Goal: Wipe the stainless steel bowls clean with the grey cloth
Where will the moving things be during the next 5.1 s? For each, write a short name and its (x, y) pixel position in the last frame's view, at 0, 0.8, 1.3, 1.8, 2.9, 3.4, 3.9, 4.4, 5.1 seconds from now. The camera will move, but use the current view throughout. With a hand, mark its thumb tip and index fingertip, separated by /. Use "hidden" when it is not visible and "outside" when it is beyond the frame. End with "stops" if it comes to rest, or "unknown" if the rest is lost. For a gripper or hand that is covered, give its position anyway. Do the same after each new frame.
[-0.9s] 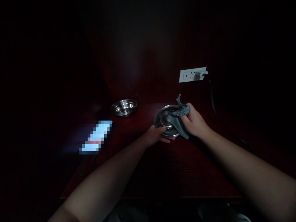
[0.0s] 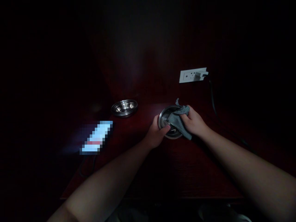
stainless steel bowl: (171, 122) (170, 123) (171, 124) (170, 120) (173, 123) (167, 123) (167, 126) (169, 128) (169, 130)
grey cloth: (179, 120) (178, 122) (180, 123) (182, 123) (184, 113) (178, 117) (175, 120) (173, 123) (171, 123)
left hand: (171, 127)/(166, 115) (167, 130)/(166, 118) (170, 131)/(169, 119) (174, 135)/(173, 123) (169, 125)/(171, 131) (154, 115)/(162, 120) (155, 116)/(164, 120) (157, 117)/(166, 121) (158, 118)/(166, 122)
right hand: (179, 112)/(180, 114) (179, 114)/(178, 115) (178, 112)/(177, 115) (180, 112)/(178, 115) (186, 106)/(182, 110) (179, 112)/(175, 113) (174, 118)/(170, 118) (171, 121)/(167, 118) (168, 124)/(166, 117)

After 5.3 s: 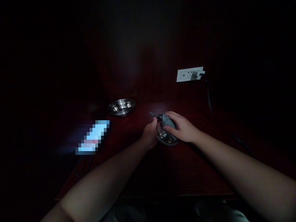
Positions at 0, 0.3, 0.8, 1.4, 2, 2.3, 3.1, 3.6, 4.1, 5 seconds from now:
stainless steel bowl: (166, 130) (167, 131) (165, 131) (167, 131) (164, 125) (163, 124) (160, 122) (156, 116) (154, 114) (160, 116)
grey cloth: (167, 122) (166, 123) (161, 124) (165, 126) (163, 121) (164, 120) (164, 124) (165, 116) (164, 117) (172, 110)
left hand: (156, 117)/(163, 121) (155, 117)/(162, 121) (156, 117)/(161, 120) (155, 114)/(169, 117) (159, 117)/(162, 115) (161, 117)/(163, 115) (160, 116)/(162, 115) (165, 120)/(161, 111) (164, 120)/(161, 112) (146, 112)/(157, 110)
right hand: (163, 128)/(161, 118) (163, 131)/(159, 119) (163, 133)/(155, 118) (168, 133)/(155, 126) (170, 131)/(159, 123) (167, 131)/(160, 114) (167, 129)/(161, 112) (169, 123)/(167, 108) (166, 121)/(165, 110) (172, 111)/(166, 111)

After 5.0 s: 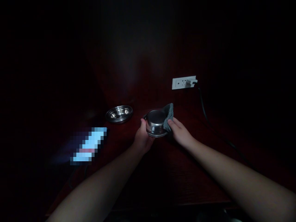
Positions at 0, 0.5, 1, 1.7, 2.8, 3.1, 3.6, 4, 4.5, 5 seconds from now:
stainless steel bowl: (157, 123) (157, 124) (160, 130) (163, 126) (164, 124) (160, 125) (160, 126) (159, 126) (159, 127) (159, 129)
grey cloth: (168, 117) (172, 122) (173, 120) (177, 120) (179, 119) (172, 117) (175, 121) (170, 122) (171, 122) (169, 125)
left hand: (144, 118)/(154, 117) (143, 118)/(151, 118) (147, 118)/(154, 121) (150, 121)/(156, 121) (152, 122)/(156, 122) (147, 119)/(154, 119) stops
right hand: (167, 118)/(163, 118) (170, 116)/(166, 122) (169, 116)/(169, 126) (174, 113)/(170, 121) (177, 111)/(174, 119) (170, 117)/(168, 121) (174, 113)/(166, 120) (168, 119)/(166, 122) (170, 116)/(166, 121) (165, 123)/(163, 122)

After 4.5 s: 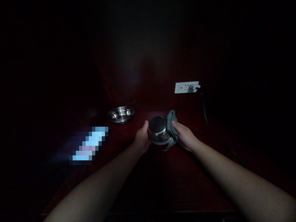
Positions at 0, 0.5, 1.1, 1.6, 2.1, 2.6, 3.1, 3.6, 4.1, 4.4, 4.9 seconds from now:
stainless steel bowl: (160, 130) (160, 133) (162, 135) (162, 135) (163, 140) (165, 130) (161, 132) (163, 135) (167, 129) (162, 130) (163, 134)
grey cloth: (172, 126) (171, 129) (174, 130) (175, 131) (174, 130) (178, 125) (174, 131) (176, 130) (182, 124) (177, 128) (177, 127)
left hand: (148, 122)/(156, 124) (147, 121)/(153, 125) (150, 121)/(156, 126) (151, 120)/(157, 124) (157, 124)/(161, 130) (159, 128)/(160, 126) (157, 123)/(158, 124) (159, 126)/(160, 125) (158, 126)/(159, 126) (161, 127)/(160, 125) (161, 126)/(160, 126)
right hand: (172, 120)/(168, 125) (166, 126)/(164, 126) (176, 118)/(168, 124) (172, 120)/(167, 129) (169, 122)/(168, 132) (177, 116)/(173, 123) (170, 124)/(168, 125) (172, 121)/(168, 128) (179, 116)/(175, 122) (175, 119)/(170, 124) unknown

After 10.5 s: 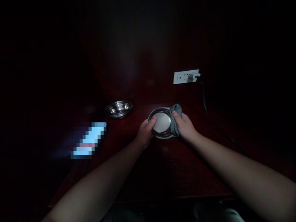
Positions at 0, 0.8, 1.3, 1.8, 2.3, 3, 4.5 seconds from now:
left hand: (156, 117)/(160, 119) (157, 117)/(157, 118) (157, 117)/(156, 119) (159, 119)/(156, 118) (160, 122)/(158, 118) (157, 119)/(156, 116) (154, 116)/(157, 120)

